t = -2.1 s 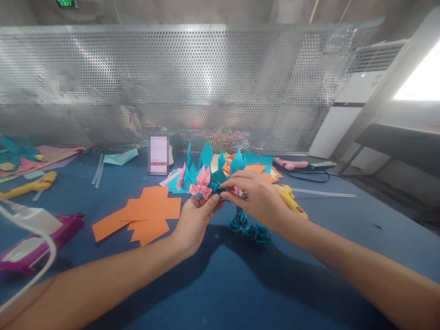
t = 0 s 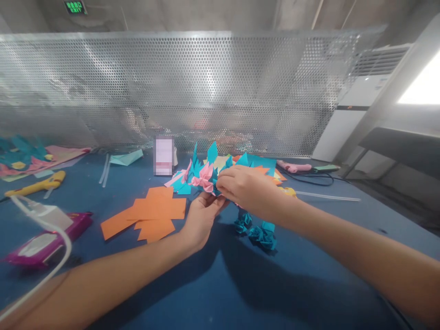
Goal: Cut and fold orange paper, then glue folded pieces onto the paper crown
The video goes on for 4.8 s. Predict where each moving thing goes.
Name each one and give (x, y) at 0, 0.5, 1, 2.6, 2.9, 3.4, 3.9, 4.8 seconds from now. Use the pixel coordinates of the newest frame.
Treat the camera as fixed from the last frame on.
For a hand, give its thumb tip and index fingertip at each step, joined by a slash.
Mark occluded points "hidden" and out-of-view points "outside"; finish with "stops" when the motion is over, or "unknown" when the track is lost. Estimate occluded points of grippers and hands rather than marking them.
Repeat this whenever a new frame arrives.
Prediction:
yellow hot glue gun: (289, 192) (289, 192) (289, 192) (295, 178) (288, 177) (272, 197) (271, 199) (270, 204)
right hand: (227, 189)/(225, 198) (223, 188)/(225, 195) (222, 185)/(220, 186) (293, 195)/(290, 193) (281, 201)/(279, 201) (269, 209)/(273, 213) stops

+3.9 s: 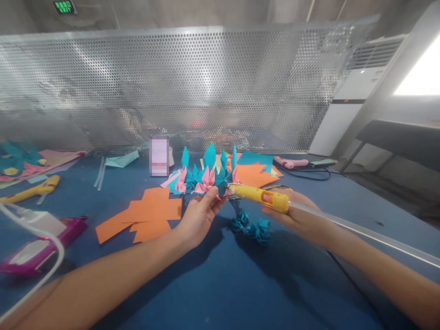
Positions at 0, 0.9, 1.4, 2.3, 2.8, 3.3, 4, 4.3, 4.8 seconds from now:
yellow hot glue gun: (263, 197) (262, 202) (262, 202) (263, 203) (289, 173) (288, 181) (286, 193) stops
left hand: (216, 187)/(217, 196) (217, 188)/(217, 197) (218, 188)/(217, 198) (216, 187)/(217, 198) (208, 181)/(213, 188) (204, 179)/(210, 181) (213, 190)/(213, 196) (216, 195)/(213, 200) (215, 195)/(213, 198)
right hand: (261, 207)/(268, 210) (260, 209)/(269, 211) (261, 208)/(269, 212) (263, 208)/(271, 209) (286, 183)/(284, 197) unknown

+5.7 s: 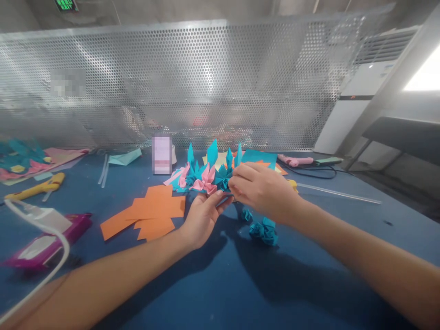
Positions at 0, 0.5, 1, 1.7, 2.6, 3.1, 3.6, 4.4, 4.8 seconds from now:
teal and pink paper crown: (211, 174) (214, 176) (214, 177) (219, 182) (220, 183) (219, 184) (219, 182) (219, 177) (226, 175)
teal folded paper flower: (225, 183) (225, 183) (225, 185) (230, 192) (229, 193) (229, 192) (228, 192) (218, 180) hidden
left hand: (224, 190)/(223, 191) (230, 192)/(230, 190) (230, 193)/(232, 194) (238, 201)/(237, 196) (237, 203)/(237, 204) (238, 203)/(237, 202) (238, 203)/(237, 201) (219, 188)/(217, 187) (217, 184)/(219, 185)
right hand: (230, 186)/(236, 191) (236, 187)/(236, 195) (232, 193)/(234, 197) (237, 199)/(236, 201) (237, 203)/(236, 203) (236, 201)/(236, 202) (235, 201)/(236, 203) (243, 203)/(239, 174) (245, 193)/(240, 177)

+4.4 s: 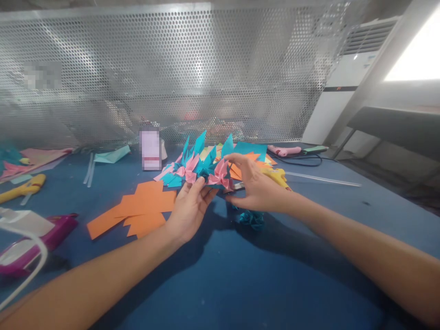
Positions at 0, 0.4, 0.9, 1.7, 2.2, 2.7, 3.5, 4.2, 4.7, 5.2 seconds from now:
teal and pink paper crown: (206, 166) (213, 164) (214, 166) (215, 165) (217, 166) (203, 160) stops
yellow hot glue gun: (278, 178) (278, 178) (278, 178) (278, 178) (278, 178) (278, 178) (272, 180) (248, 165) (236, 175) (236, 178)
yellow utility knife: (240, 186) (240, 186) (240, 186) (240, 186) (240, 186) (240, 186) (250, 192) (244, 196) stops
left hand: (205, 177)/(204, 176) (203, 173)/(206, 174) (200, 173)/(205, 176) (220, 185)/(217, 180) (224, 189)/(218, 184) (203, 176)/(201, 176) (204, 176)/(201, 179) (209, 180)/(208, 181) (202, 171)/(211, 173) (203, 173)/(208, 179)
right hand: (231, 192)/(226, 162) (233, 181)/(226, 165) (232, 181)/(221, 174) (227, 182)/(221, 170) (223, 185)/(213, 173) (271, 177)/(293, 185) (271, 187)/(280, 190) (260, 184)/(246, 180) (245, 186)/(248, 189) (244, 187)/(254, 188)

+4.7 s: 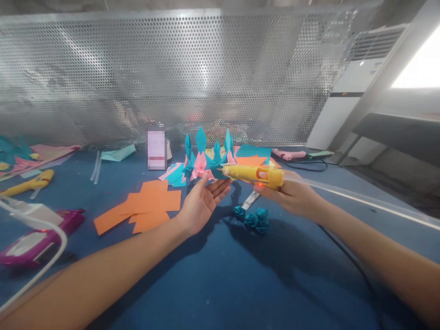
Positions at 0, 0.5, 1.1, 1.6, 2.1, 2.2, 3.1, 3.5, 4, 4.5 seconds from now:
right hand: (253, 187)/(255, 191) (251, 189)/(261, 190) (251, 189)/(266, 191) (252, 188)/(258, 189) (255, 188)/(264, 188) (255, 189)/(262, 188) (255, 188)/(262, 188) (255, 188)/(262, 188) (255, 189)/(259, 187) (255, 189)/(268, 190)

